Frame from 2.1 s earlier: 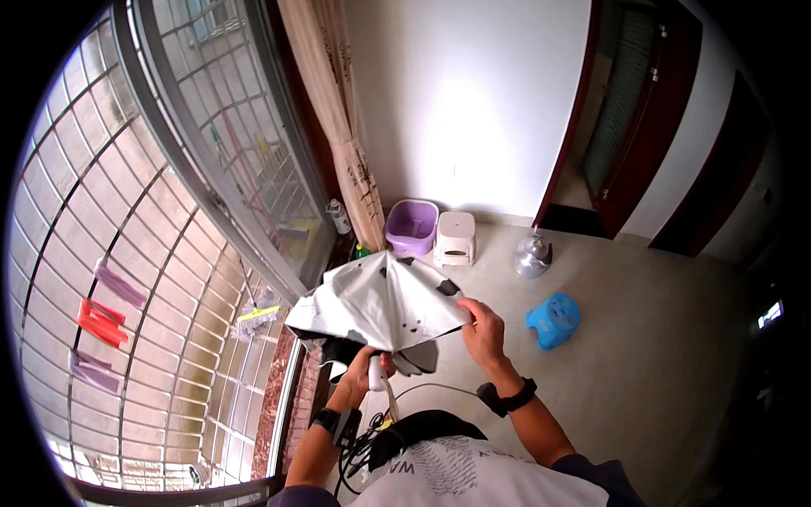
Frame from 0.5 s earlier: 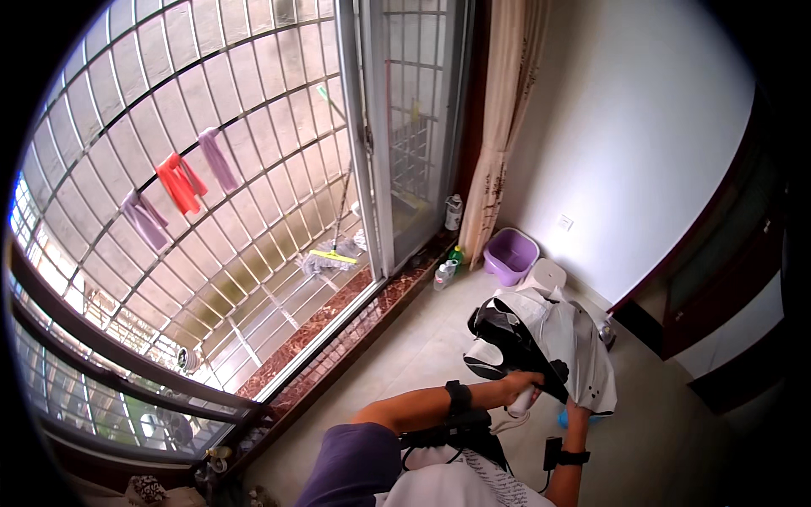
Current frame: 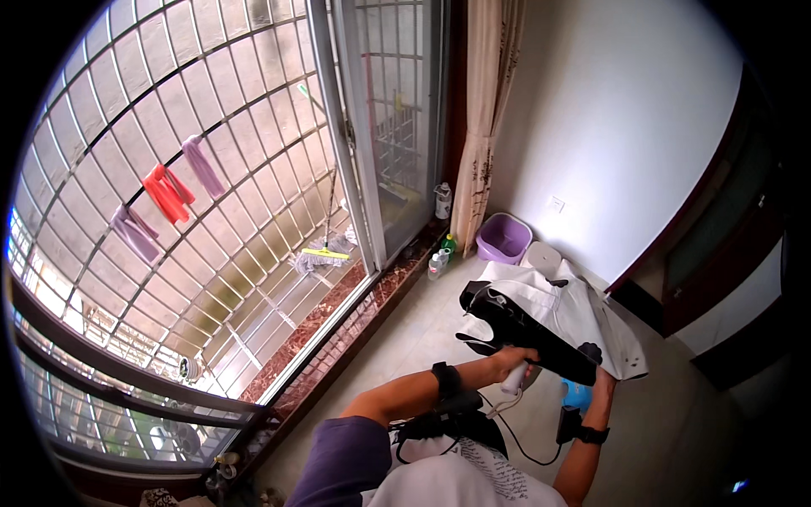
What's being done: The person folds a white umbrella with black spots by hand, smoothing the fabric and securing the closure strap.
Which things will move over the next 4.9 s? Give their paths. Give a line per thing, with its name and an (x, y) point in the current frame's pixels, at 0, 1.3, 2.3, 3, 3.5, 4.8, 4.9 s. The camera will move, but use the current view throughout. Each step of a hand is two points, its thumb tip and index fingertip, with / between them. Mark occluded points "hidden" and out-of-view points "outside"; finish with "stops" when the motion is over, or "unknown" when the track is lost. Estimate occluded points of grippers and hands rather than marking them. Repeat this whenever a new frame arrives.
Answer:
white umbrella with black spots: (547, 323) (572, 321) (550, 304) (557, 298) (569, 300) (564, 302) (561, 304)
left hand: (540, 358)/(536, 362) (540, 362)/(548, 347) (535, 338)/(527, 344) (533, 335)/(525, 344) (538, 336)/(540, 346) (528, 341)/(523, 348) (528, 342)/(524, 349)
right hand: (601, 347)/(600, 344) (559, 355)/(576, 340) (589, 387)/(598, 375) (583, 347)/(575, 351) (558, 346)/(565, 341) (614, 326)/(638, 305) (603, 331)/(623, 312)

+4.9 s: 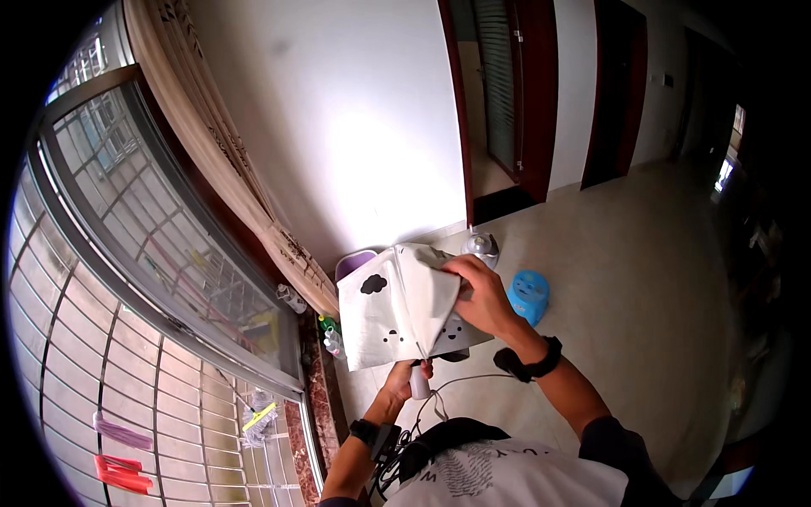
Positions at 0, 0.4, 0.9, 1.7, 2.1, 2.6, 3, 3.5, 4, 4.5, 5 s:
white umbrella with black spots: (405, 308) (407, 298) (393, 296) (390, 301) (395, 300) (386, 301) (375, 300) (402, 307) (408, 286) (421, 295) (411, 300)
left hand: (421, 349)/(425, 357) (410, 340)/(416, 345) (400, 336)/(409, 340) (389, 339)/(400, 344) (397, 341)/(405, 343) (382, 344)/(385, 340) (381, 348)/(384, 344) (392, 352)/(393, 347) (405, 336)/(408, 335) (435, 340)/(423, 320) (433, 358)/(440, 348)
right hand: (449, 295)/(449, 267) (501, 281)/(505, 274) (486, 303)/(501, 309) (483, 332)/(492, 327) (499, 301)/(484, 315) (518, 291)/(491, 284) (490, 316)/(476, 305) (457, 318)/(444, 291) (460, 334)/(455, 310) (442, 333)/(444, 303) (442, 327)/(431, 320)

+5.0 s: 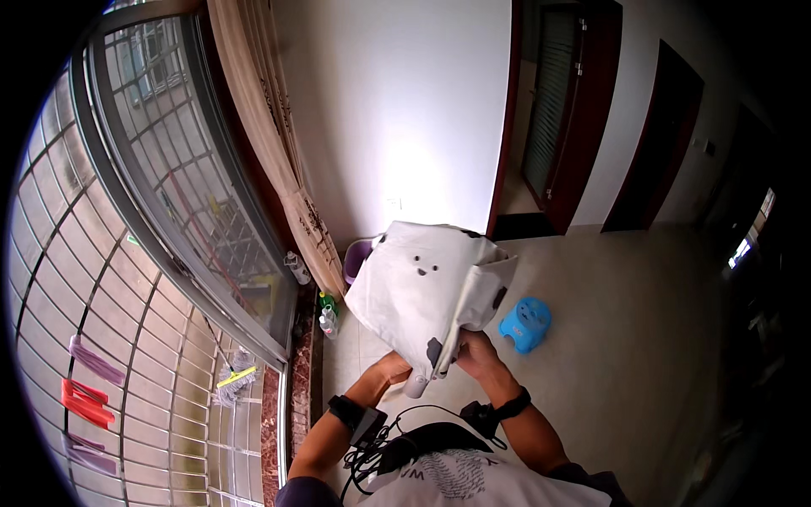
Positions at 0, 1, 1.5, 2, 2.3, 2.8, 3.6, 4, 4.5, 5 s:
white umbrella with black spots: (428, 294) (403, 300) (401, 296) (409, 296) (416, 293) (418, 291) (399, 298) (387, 302) (388, 296) (390, 288)
left hand: (436, 357)/(444, 348) (421, 338)/(426, 344) (409, 334)/(414, 338) (421, 342)/(426, 343) (427, 344)/(432, 344) (427, 329)/(431, 339) stops
right hand: (453, 327)/(442, 318) (458, 312)/(460, 294) (469, 330)/(470, 320) (436, 332)/(438, 329) (437, 337)/(436, 336) (476, 351)/(480, 336) (474, 324)/(471, 306) (465, 313)/(463, 306) (480, 292)/(456, 301) (483, 292)/(470, 298)

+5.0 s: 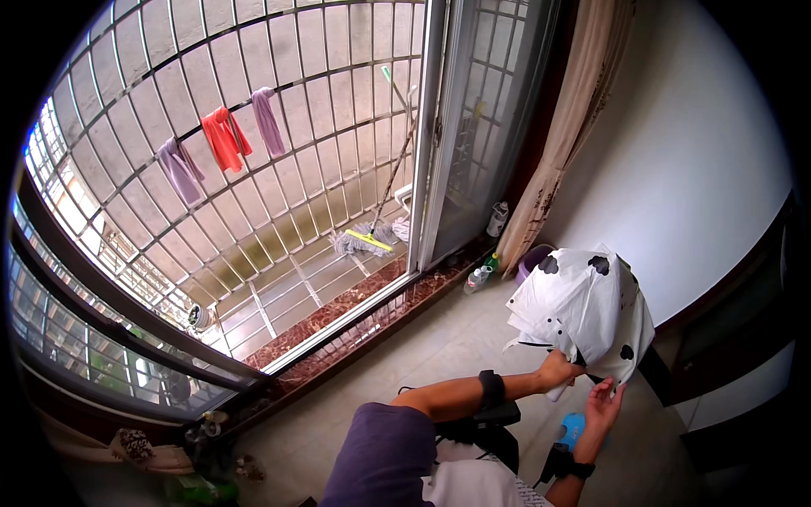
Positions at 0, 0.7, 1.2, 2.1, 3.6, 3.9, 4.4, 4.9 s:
white umbrella with black spots: (583, 313) (577, 314) (589, 322) (582, 312) (564, 294) (571, 295) (574, 296) (582, 302)
left hand: (584, 370)/(575, 376) (578, 372)/(571, 378) (573, 367)/(569, 373) (576, 364)/(570, 365) (562, 346)/(558, 346) (566, 347)/(561, 345) (569, 346)/(568, 334) (572, 354)/(565, 354)
right hand: (624, 384)/(613, 378) (615, 377)/(611, 371) (608, 378)/(613, 372) (593, 404)/(612, 395) (621, 339)/(615, 321) (610, 341)/(612, 322) (613, 325)/(625, 312) (621, 327)/(634, 315)

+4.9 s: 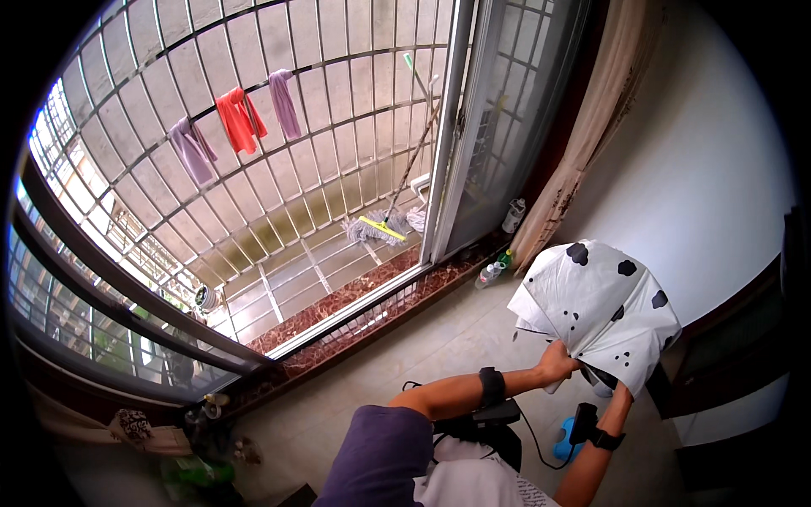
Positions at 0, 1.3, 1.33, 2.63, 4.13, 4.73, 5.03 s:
white umbrella with black spots: (596, 311) (567, 267) (569, 267) (607, 341) (573, 311) (574, 307) (563, 292)
left hand: (580, 363)/(574, 363) (549, 320)/(543, 314) (550, 320)/(544, 315) (579, 414)/(576, 414) (580, 377)/(577, 380) (579, 365)/(575, 367) (561, 347)/(561, 347)
right hand: (632, 340)/(646, 328) (630, 390)/(636, 377) (636, 385)/(641, 369) (645, 358)/(635, 348) (595, 369)/(613, 351) (611, 358)/(635, 338) (627, 347)/(632, 342)

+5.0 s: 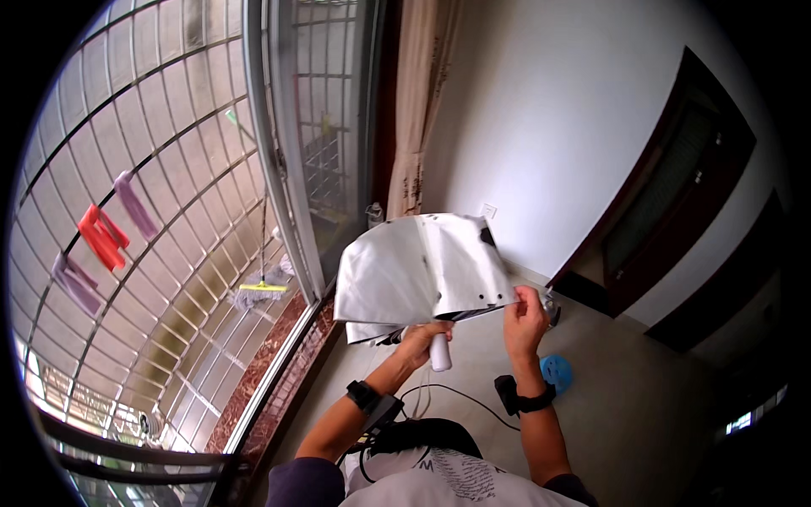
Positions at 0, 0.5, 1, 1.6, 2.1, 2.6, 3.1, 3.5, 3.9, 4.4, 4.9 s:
white umbrella with black spots: (423, 279) (432, 272) (440, 275) (455, 273) (449, 269) (502, 293) (495, 292) (492, 284) (463, 277) (452, 275) (443, 275)
left hand: (449, 327)/(452, 326) (454, 324)/(454, 323) (464, 325)/(465, 327) (470, 322)/(470, 319) (450, 317)/(448, 297) (492, 365)/(494, 333) (487, 373)/(490, 376) (482, 352)/(481, 355) (469, 332)/(469, 334) (456, 330)/(448, 327) (450, 325)/(445, 329)
right hand: (511, 297)/(514, 291) (524, 301)/(503, 303) (500, 279)/(510, 261) (502, 294)/(512, 276) (525, 312)/(529, 294) (526, 302)/(516, 293) (531, 301)/(517, 291) (561, 287)/(545, 274) (523, 306)/(521, 291) (523, 312)/(523, 301) (527, 322)/(524, 311)

